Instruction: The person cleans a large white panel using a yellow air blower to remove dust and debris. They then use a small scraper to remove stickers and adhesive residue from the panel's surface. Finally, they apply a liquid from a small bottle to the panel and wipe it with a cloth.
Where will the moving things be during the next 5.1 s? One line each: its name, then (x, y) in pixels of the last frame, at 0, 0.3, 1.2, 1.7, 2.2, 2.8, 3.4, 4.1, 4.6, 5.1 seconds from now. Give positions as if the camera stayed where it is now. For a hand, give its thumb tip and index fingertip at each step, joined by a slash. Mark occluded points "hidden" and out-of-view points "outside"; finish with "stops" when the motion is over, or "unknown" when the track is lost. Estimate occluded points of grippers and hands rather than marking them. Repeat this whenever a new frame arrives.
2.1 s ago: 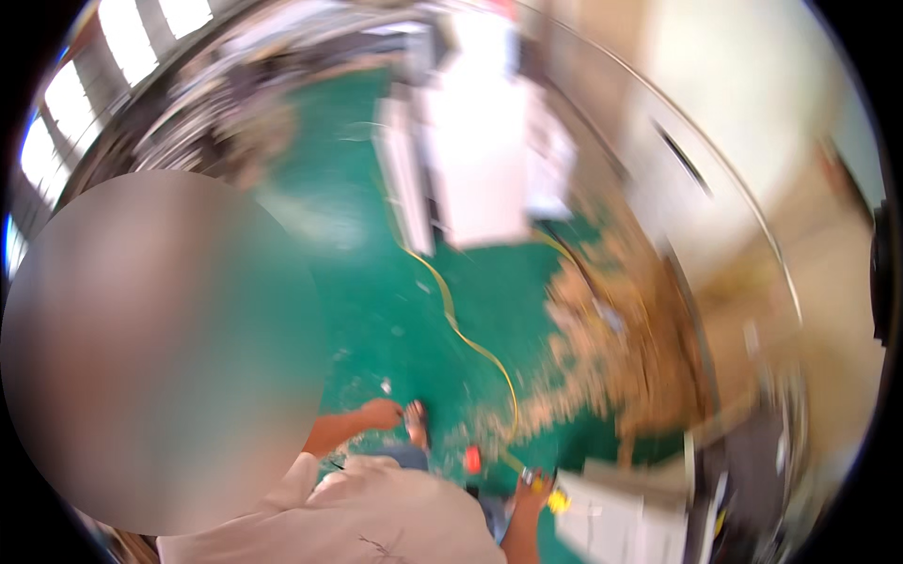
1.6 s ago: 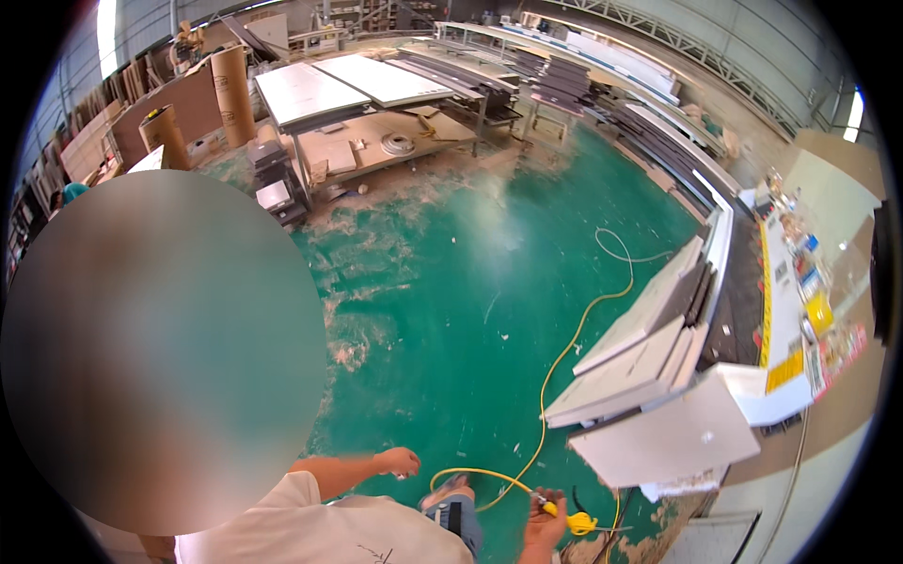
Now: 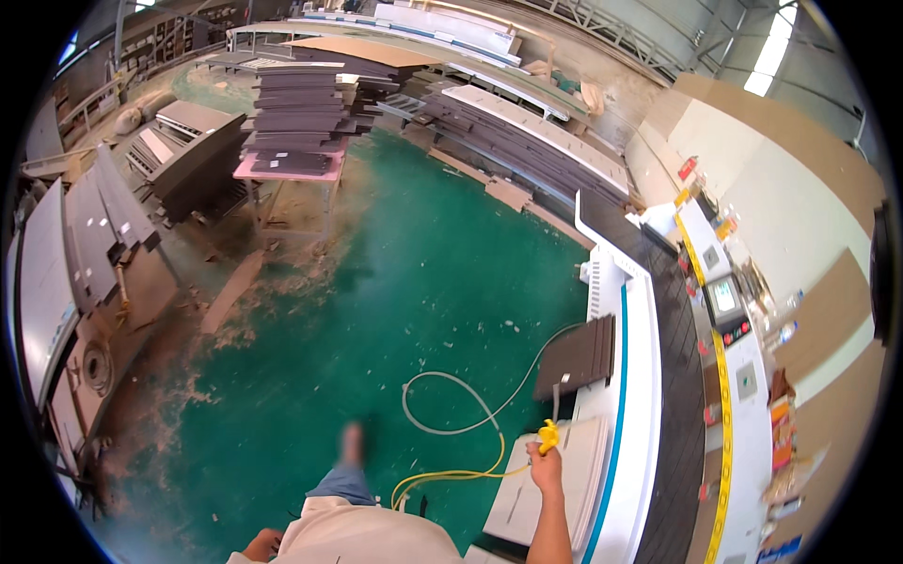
yellow air blower gun: (547, 436) (532, 359) (542, 173) (545, 148) (511, 109) (490, 104) (478, 94) (520, 123) (581, 152) (536, 121)
long white printed panel: (529, 124) (529, 124) (529, 124) (529, 124) (529, 124) (490, 110) (490, 114) (504, 126) (523, 140) (524, 147)
left hand: (292, 540)/(293, 538) (295, 404)/(294, 407) (403, 230)/(402, 233) (477, 132)/(475, 134) (446, 125)/(446, 127) (443, 98)/(439, 95) (442, 103)/(435, 101) (466, 116)/(466, 125) (502, 135)/(502, 144) (485, 128)/(486, 135)
right hand: (531, 446)/(534, 447) (512, 368)/(520, 371) (547, 169)/(535, 167) (548, 142)/(540, 142) (517, 109)/(511, 112) (489, 93)/(487, 97) (481, 92)/(478, 95) (517, 112)/(513, 114) (572, 134)/(569, 137) (532, 129)/(530, 132)

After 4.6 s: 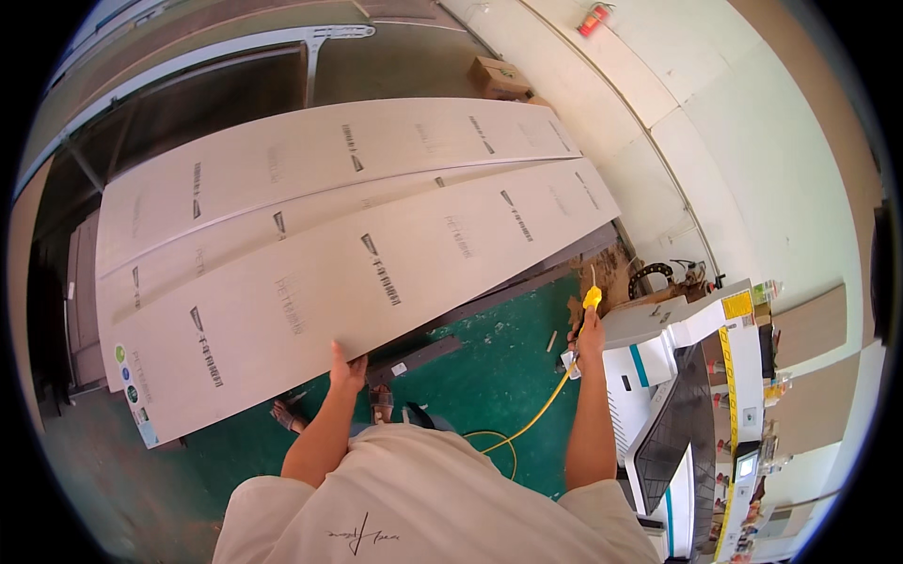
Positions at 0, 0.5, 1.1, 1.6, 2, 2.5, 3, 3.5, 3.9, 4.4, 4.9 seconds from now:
yellow air blower gun: (593, 299) (450, 341) (401, 246) (409, 238) (407, 236) (479, 266) (628, 366) (653, 472) (663, 500) (672, 493) (675, 482)
long white printed panel: (378, 279) (386, 279) (337, 333) (298, 365) (382, 343) (467, 362) (553, 430) (566, 503) (601, 521) (621, 517) (637, 506)
left hand: (333, 341)/(347, 343) (285, 369)/(300, 368) (220, 452)/(231, 445) (236, 444)/(252, 438) (214, 460)/(228, 447) (225, 406)/(245, 401) (293, 419)/(314, 418) (366, 479)/(382, 476) (456, 515)/(469, 502) (521, 519)/(521, 512) (571, 514)/(563, 508)
right hand: (590, 309)/(579, 318) (458, 361)/(450, 361) (404, 253)/(403, 242) (408, 250)/(416, 247) (405, 253)/(422, 257) (479, 286)/(486, 291) (618, 387)/(616, 389) (645, 484)/(642, 484) (657, 507)/(654, 508) (667, 499)/(663, 502) (672, 485)/(668, 490)

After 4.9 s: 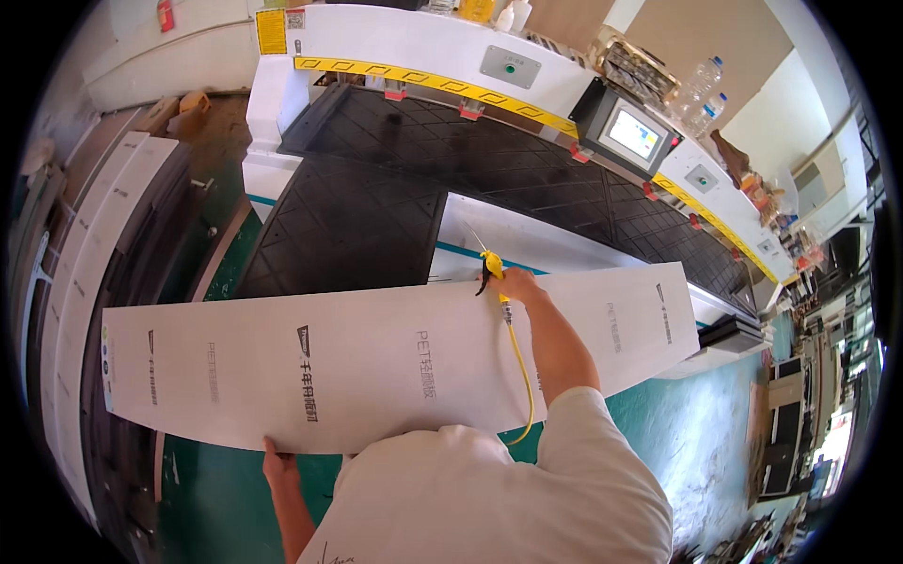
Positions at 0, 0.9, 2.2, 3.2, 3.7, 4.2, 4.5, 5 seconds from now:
yellow air blower gun: (492, 265) (551, 273) (543, 372) (203, 267) (321, 301) (437, 383) (521, 408) (626, 344)
long white printed panel: (420, 360) (468, 300) (413, 299) (250, 305) (292, 306) (420, 299) (470, 292) (520, 294)
left hand: (263, 438)/(275, 432) (332, 344)/(320, 352) (440, 330)/(432, 308) (145, 281)/(133, 272) (252, 264)/(244, 238) (378, 289)/(380, 260) (465, 305)/(469, 276) (546, 254)/(535, 228)
right hand: (479, 277)/(505, 283) (548, 280)/(533, 284) (555, 366)/(545, 369) (199, 291)/(204, 295) (317, 310)/(320, 315) (444, 397)/(441, 401) (526, 419)/(522, 420) (621, 354)/(616, 358)

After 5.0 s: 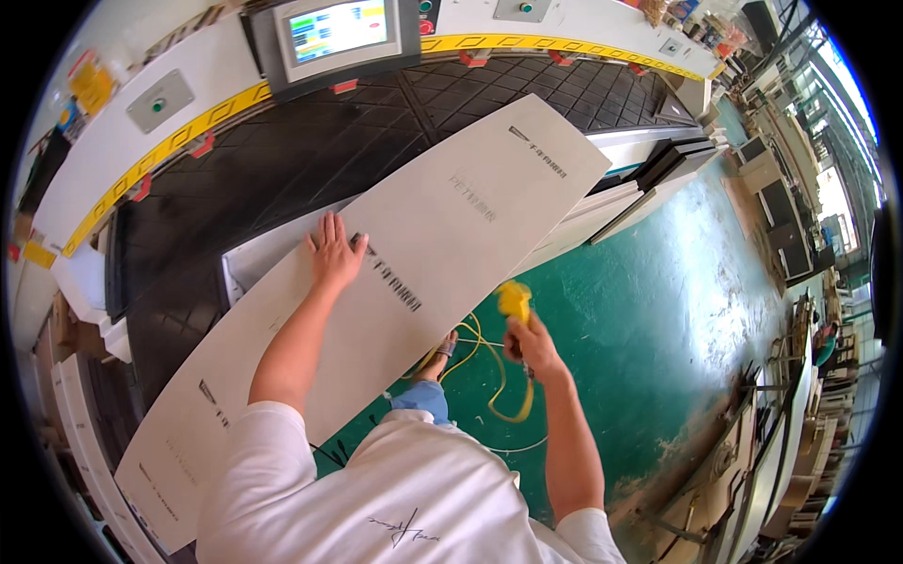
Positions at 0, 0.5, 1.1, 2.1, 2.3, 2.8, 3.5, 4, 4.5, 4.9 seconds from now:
yellow air blower gun: (514, 302) (562, 202) (585, 180) (645, 225) (614, 246) (591, 218) (509, 309) (660, 262) (608, 223) (569, 158)
long white printed panel: (360, 303) (400, 264) (463, 202) (488, 198) (464, 216) (394, 268) (393, 270) (413, 229) (369, 164) (345, 157)
left hand: (361, 239)/(333, 216) (446, 174)/(424, 151) (518, 126)/(500, 105) (557, 232)/(558, 200) (496, 280)/(491, 243) (360, 403)/(330, 372) (354, 394)/(342, 356) (311, 404)/(310, 351) (190, 292)/(195, 261) (199, 238)/(184, 207)
right hand: (510, 321)/(508, 325) (547, 217)/(543, 222) (592, 188)/(589, 198) (650, 234)/(645, 239) (628, 249)/(619, 251) (592, 238)/(588, 240) (532, 319)/(526, 321) (657, 275)/(657, 272) (622, 231)/(614, 223) (562, 190)/(558, 182)

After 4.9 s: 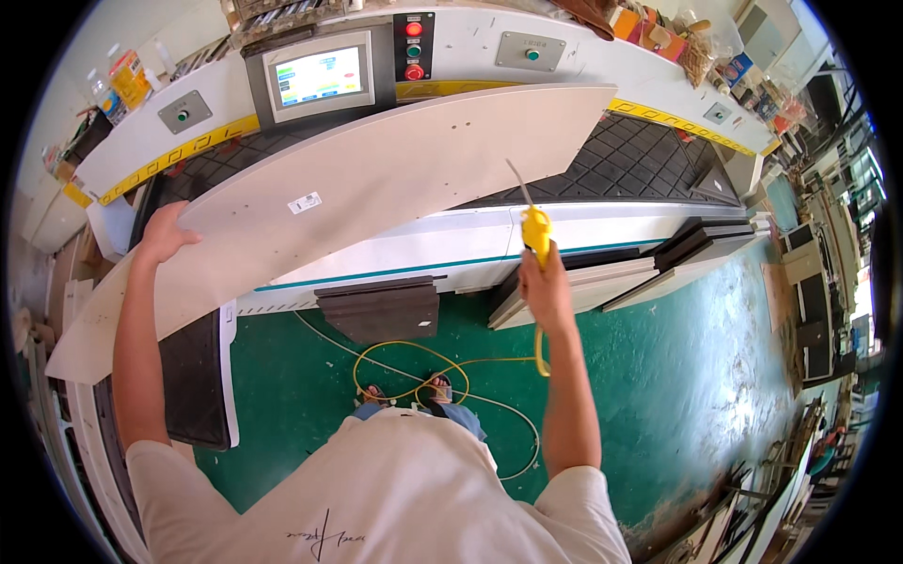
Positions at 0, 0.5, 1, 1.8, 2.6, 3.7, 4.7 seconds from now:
yellow air blower gun: (535, 233) (497, 205) (617, 220) (497, 242) (266, 288) (130, 352) (94, 376)
long white printed panel: (332, 190) (341, 187) (347, 184) (306, 207) (202, 249) (104, 319) (83, 341)
left hand: (197, 236)/(191, 208) (200, 210)/(180, 204) (199, 203)/(182, 205) (213, 201)/(195, 208) (127, 271)/(124, 270) (76, 321)/(77, 316) (70, 326)/(75, 324)
right hand: (514, 267)/(519, 257) (520, 218)/(522, 218) (612, 215)/(610, 222) (502, 240)/(499, 245) (268, 296)/(273, 295) (131, 358)/(135, 359) (102, 390)/(99, 378)

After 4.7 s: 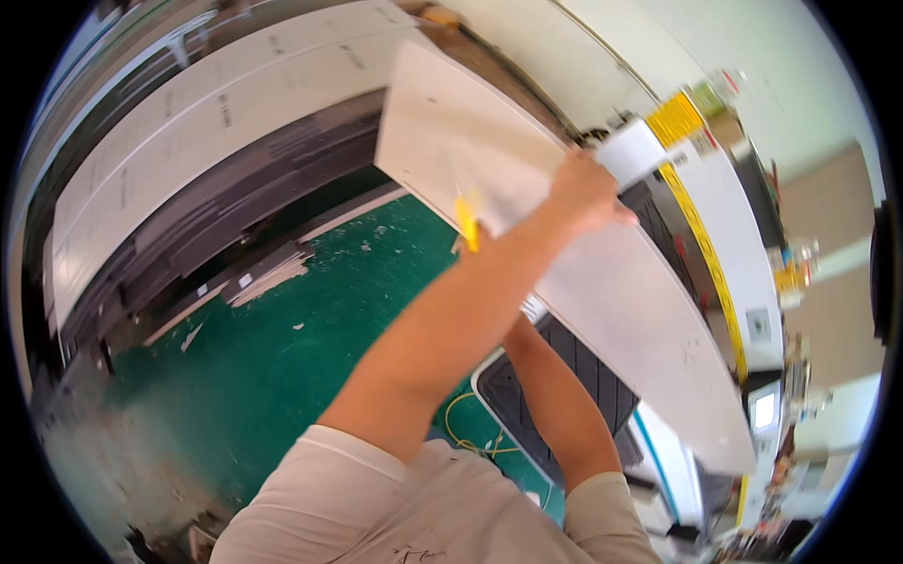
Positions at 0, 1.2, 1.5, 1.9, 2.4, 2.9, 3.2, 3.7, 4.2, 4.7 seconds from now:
yellow air blower gun: (467, 223) (588, 522) (606, 501) (641, 489) (689, 534) (702, 508) (693, 455) (665, 422) (637, 429) (590, 467)
long white printed panel: (593, 247) (681, 384) (686, 393) (705, 421) (689, 451) (627, 456) (633, 444) (617, 425) (542, 380) (542, 380)
left hand: (630, 228)/(595, 202) (683, 346)/(698, 317) (696, 372)/(712, 352) (700, 393)/(712, 377) (679, 447)/(683, 436) (576, 485)/(597, 469) (590, 481)/(612, 469) (609, 485)/(631, 471) (627, 466)/(628, 454) (600, 473)/(597, 470)
right hand: (462, 260)/(471, 240) (593, 527)/(591, 522) (602, 515)/(597, 506) (637, 503)/(630, 505) (685, 534)/(683, 533) (698, 508)/(696, 507) (689, 460)/(686, 458) (661, 433)/(657, 432) (644, 443)/(640, 431) (770, 354)/(774, 350)

